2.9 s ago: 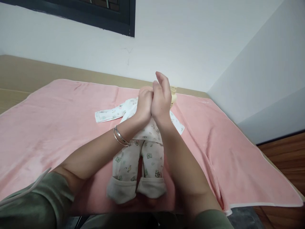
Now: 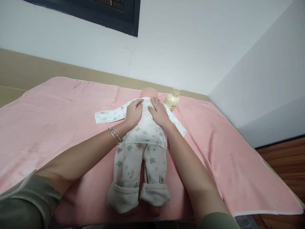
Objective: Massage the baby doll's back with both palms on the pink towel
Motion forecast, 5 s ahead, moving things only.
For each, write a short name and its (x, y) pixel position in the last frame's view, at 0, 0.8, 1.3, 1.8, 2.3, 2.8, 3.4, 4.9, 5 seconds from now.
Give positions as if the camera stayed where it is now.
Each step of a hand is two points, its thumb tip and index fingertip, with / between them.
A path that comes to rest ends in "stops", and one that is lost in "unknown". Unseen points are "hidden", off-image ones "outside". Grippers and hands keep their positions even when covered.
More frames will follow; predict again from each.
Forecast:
left hand: (140, 104)/(144, 100) (141, 104)/(146, 101) (137, 105)/(143, 101) (140, 103)/(144, 100) (146, 103)/(147, 100) (141, 103)/(145, 102) (140, 104)/(145, 102) (147, 108)/(146, 103) (148, 109)/(146, 102)
right hand: (148, 106)/(149, 99) (140, 114)/(139, 106) (140, 116)/(138, 106) (141, 110)/(139, 102) (144, 110)/(145, 100) (140, 115)/(139, 106) (141, 116)/(140, 105) (150, 105)/(150, 99) (149, 104)/(149, 99)

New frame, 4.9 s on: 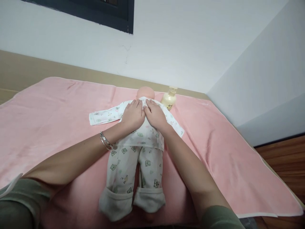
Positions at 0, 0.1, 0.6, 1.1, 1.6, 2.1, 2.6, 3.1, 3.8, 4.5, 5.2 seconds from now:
left hand: (143, 108)/(142, 102) (143, 109)/(142, 102) (142, 108)/(144, 102) (144, 110)/(143, 102) (139, 104)/(140, 105) (140, 104)/(142, 106) (141, 105)/(142, 107) (139, 106)/(140, 111) (141, 109)/(142, 108) (141, 108)/(141, 103) (142, 109)/(142, 107)
right hand: (145, 105)/(146, 99) (145, 104)/(145, 98) (141, 106)/(143, 99) (145, 104)/(146, 98) (145, 108)/(143, 102) (145, 112)/(144, 110) (146, 111)/(145, 112) (145, 108)/(146, 109) (146, 107)/(147, 101) (146, 107)/(146, 103) (146, 107)/(147, 104)

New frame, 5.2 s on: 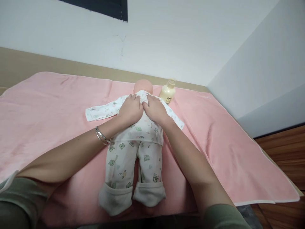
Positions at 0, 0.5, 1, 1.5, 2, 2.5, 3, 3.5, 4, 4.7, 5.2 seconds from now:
left hand: (139, 103)/(140, 101) (139, 103)/(139, 104) (138, 101)/(138, 104) (138, 100)/(139, 102) (138, 99)/(139, 101) (138, 101)/(139, 100) (141, 105)/(140, 108) (139, 100)/(138, 103) (138, 99)/(140, 101) (137, 97)/(137, 101) (136, 99)/(139, 96)
right hand: (144, 101)/(145, 98) (142, 100)/(146, 97) (143, 101)/(144, 103) (142, 102)/(145, 103) (143, 102)/(146, 98) (143, 101)/(145, 93) (146, 100)/(144, 99) (143, 102)/(144, 104) (143, 107)/(142, 111) (141, 106)/(141, 101) (144, 99)/(146, 90)

